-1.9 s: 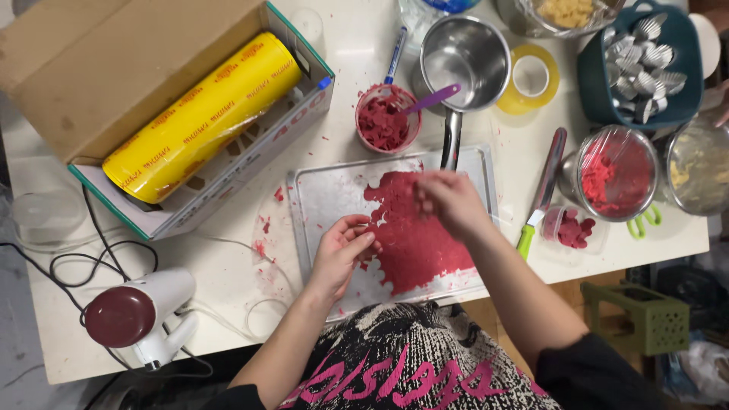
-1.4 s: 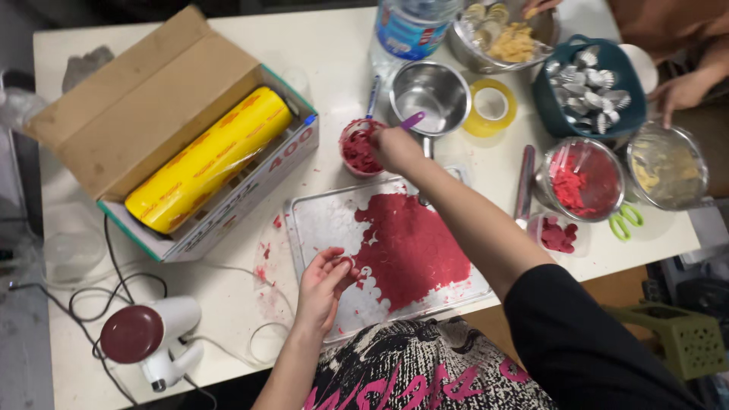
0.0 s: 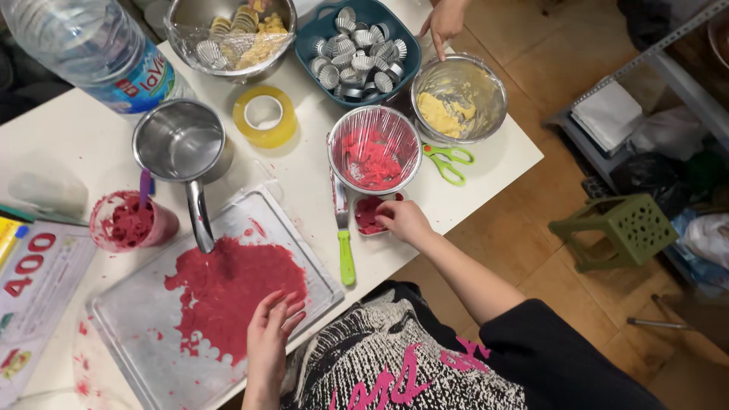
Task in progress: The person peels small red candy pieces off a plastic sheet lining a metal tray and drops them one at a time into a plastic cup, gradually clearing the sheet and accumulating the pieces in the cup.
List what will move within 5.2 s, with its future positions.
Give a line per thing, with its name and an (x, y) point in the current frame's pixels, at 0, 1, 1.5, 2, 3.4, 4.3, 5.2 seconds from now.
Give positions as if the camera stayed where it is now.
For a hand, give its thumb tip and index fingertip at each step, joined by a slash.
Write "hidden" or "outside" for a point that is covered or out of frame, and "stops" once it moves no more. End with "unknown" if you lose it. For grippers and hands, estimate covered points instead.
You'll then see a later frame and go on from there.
small red candy piece: hidden hidden hidden hidden (181, 308) (347, 293) hidden
left hand: (281, 301)/(283, 289) (309, 313)/(311, 306) (207, 307)/(201, 306) (246, 278)/(234, 262) (179, 318)/(177, 310) (327, 313)/(321, 296) (304, 305)/(304, 301)
right hand: (379, 219)/(381, 211) (400, 220)/(398, 216) (284, 291)/(281, 279) (247, 271)/(242, 251) (201, 252)/(206, 248) (355, 299)/(353, 295) (372, 275)/(367, 269)

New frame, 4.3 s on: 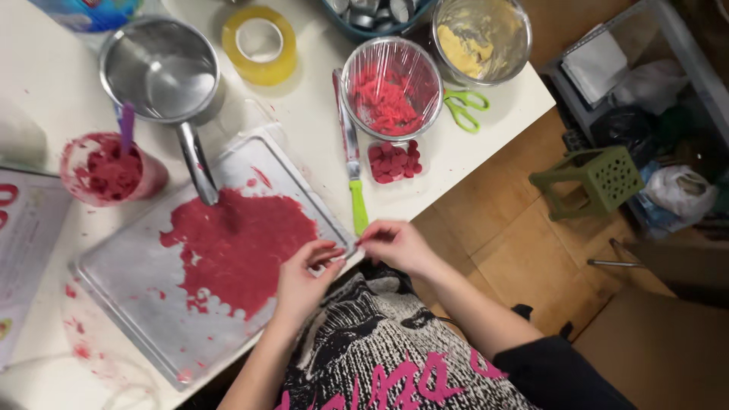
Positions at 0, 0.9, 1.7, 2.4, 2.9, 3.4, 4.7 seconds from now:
left hand: (341, 263)/(333, 246) (312, 256)/(311, 252) (159, 238)/(120, 225) (183, 244)/(164, 230) (212, 266)/(199, 252) (231, 254)/(223, 240) (151, 168)/(154, 154)
right hand: (366, 248)/(364, 244) (379, 225)/(373, 219) (309, 272)/(307, 256) (234, 243)/(234, 211) (238, 246)/(233, 236) (237, 247)/(228, 237) (157, 157)/(159, 151)

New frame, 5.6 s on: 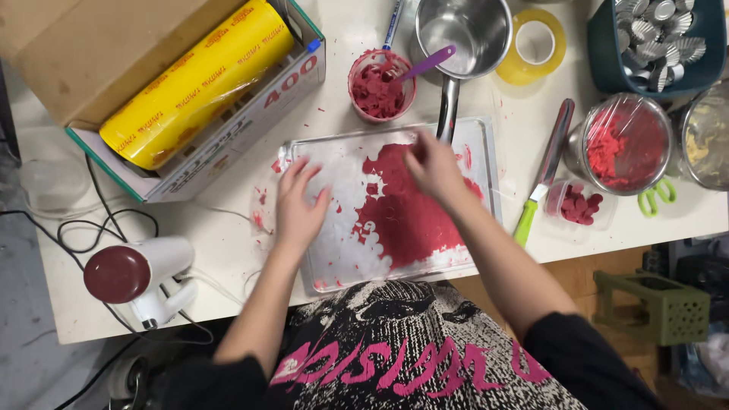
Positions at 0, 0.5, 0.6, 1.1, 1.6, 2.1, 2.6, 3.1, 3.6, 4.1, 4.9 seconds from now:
clear plastic sheet with red candy layer: (378, 207) (378, 207) (378, 207) (378, 207) (378, 207) (378, 207) (379, 199) (379, 205) (371, 207) (394, 203) (390, 198)
small red candy piece: hidden hidden hidden (387, 214) (537, 213) hidden hidden hidden hidden hidden hidden
left hand: (326, 192)/(316, 171) (313, 232)/(298, 208) (317, 234)/(302, 212) (351, 241)/(348, 225) (409, 234)/(407, 220) (403, 248)/(394, 234) (304, 266)/(278, 280) (338, 246)/(330, 232) (348, 244)/(347, 239) (362, 233)/(360, 237) (365, 238)/(360, 248)
right hand: (410, 155)/(413, 145) (372, 213)/(375, 194) (371, 212)/(376, 195) (388, 215)/(386, 211) (535, 216)/(539, 215) (560, 209)/(560, 205) (458, 243)/(453, 242) (405, 212)/(401, 205) (393, 190)/(385, 184) (390, 182)/(377, 189) (389, 203)/(377, 209)

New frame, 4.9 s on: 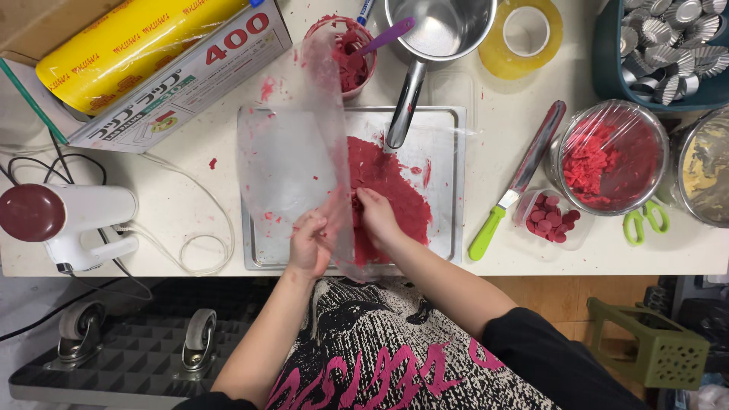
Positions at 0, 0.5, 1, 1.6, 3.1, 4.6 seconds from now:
clear plastic sheet with red candy layer: (344, 177) (351, 174) (372, 177) (387, 176) (336, 187) (336, 187)
handful of red candy scraps: hidden (368, 208) (390, 210) (409, 217) (369, 176) (359, 154)
left hand: (323, 217)/(316, 226) (317, 220)/(316, 229) (356, 200)/(369, 189) (371, 215)/(387, 214) (277, 207)/(274, 185) (343, 116)/(377, 125)
right hand: (358, 186)/(346, 191) (372, 186)/(355, 198) (389, 184)/(378, 198) (418, 197)/(393, 211) (392, 158)/(367, 160) (374, 144)/(360, 123)

